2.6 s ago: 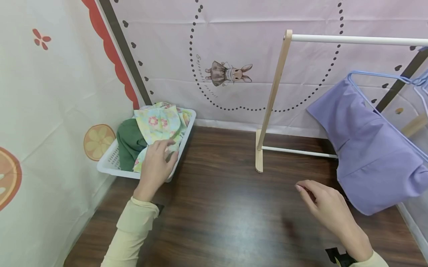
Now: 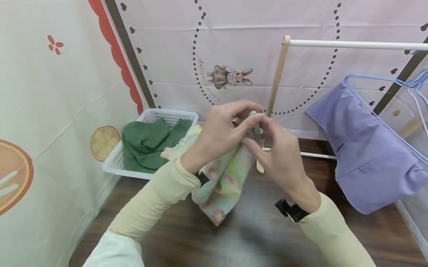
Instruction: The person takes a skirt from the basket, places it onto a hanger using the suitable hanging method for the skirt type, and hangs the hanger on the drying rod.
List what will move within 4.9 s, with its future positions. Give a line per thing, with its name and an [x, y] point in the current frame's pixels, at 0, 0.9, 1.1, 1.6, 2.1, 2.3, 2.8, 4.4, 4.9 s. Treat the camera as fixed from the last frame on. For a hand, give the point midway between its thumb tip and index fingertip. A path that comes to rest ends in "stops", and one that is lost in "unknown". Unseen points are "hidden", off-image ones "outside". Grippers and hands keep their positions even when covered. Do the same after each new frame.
pastel floral skirt: [221, 177] [268, 173] [268, 170] [271, 158] [267, 150] [267, 153] [267, 157] [242, 189] [239, 196]
left hand: [250, 113] [236, 139] [223, 137] [189, 121] [179, 103] [183, 102] [180, 101] [179, 105] [207, 136]
right hand: [240, 128] [278, 119] [293, 112] [324, 109] [340, 111] [333, 115] [341, 123] [320, 146] [279, 151]

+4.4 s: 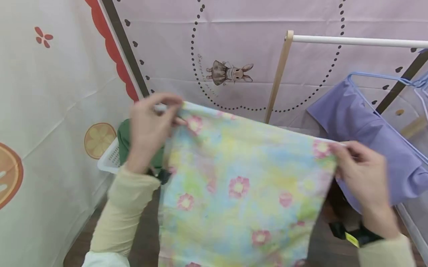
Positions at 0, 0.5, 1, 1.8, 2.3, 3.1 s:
left hand: [175, 104] [205, 135] [213, 166] [206, 168] [204, 176] [196, 174]
right hand: [322, 147] [278, 150] [267, 166] [272, 169] [265, 182] [312, 168]

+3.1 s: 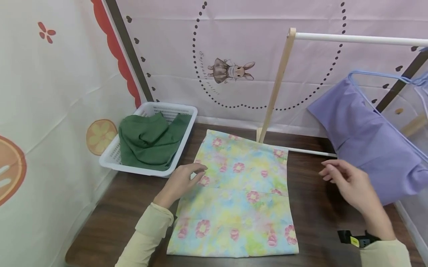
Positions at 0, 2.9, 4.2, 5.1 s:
blue wire hanger: hidden hidden [365, 166] [327, 177]
left hand: [197, 171] [201, 181] [202, 183] [204, 185]

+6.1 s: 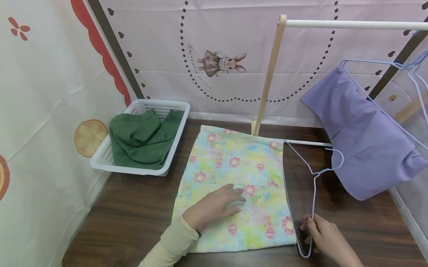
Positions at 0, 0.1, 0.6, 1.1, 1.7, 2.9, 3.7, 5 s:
blue wire hanger: [304, 185] [305, 186] [302, 185] [301, 188] [301, 191] [298, 186] [295, 184] [284, 186]
left hand: [234, 205] [237, 207] [244, 213] [259, 230] [266, 216] [272, 242] [247, 176] [232, 173]
right hand: [294, 218] [293, 216] [290, 211] [290, 218] [285, 218] [281, 195] [285, 174] [274, 183]

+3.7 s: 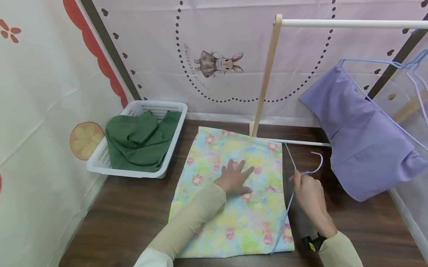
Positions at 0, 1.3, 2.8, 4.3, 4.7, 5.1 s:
blue wire hanger: [293, 185] [282, 188] [266, 182] [247, 184] [240, 182] [236, 184]
left hand: [245, 177] [230, 174] [199, 176] stops
right hand: [283, 175] [272, 185] [252, 174] [232, 177] [227, 174] [224, 175]

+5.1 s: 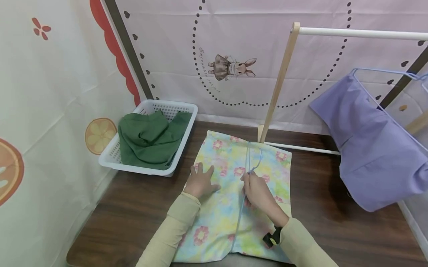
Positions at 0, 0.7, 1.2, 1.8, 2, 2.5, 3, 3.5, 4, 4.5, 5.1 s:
pastel floral skirt: [236, 197] [236, 197] [236, 197] [236, 199] [238, 197] [259, 203] [264, 210] [270, 211] [263, 182] [256, 175] [256, 175]
blue wire hanger: [245, 185] [239, 184] [238, 183] [243, 178] [249, 174] [263, 161] [271, 161] [272, 158] [253, 127] [241, 119] [244, 121]
left hand: [208, 175] [208, 175] [208, 175] [208, 176] [209, 173] [206, 138] [207, 133] [192, 145] [180, 138] [168, 137] [170, 140]
right hand: [233, 176] [227, 177] [227, 174] [229, 169] [233, 163] [248, 158] [265, 162] [274, 160] [306, 149] [299, 147] [301, 145]

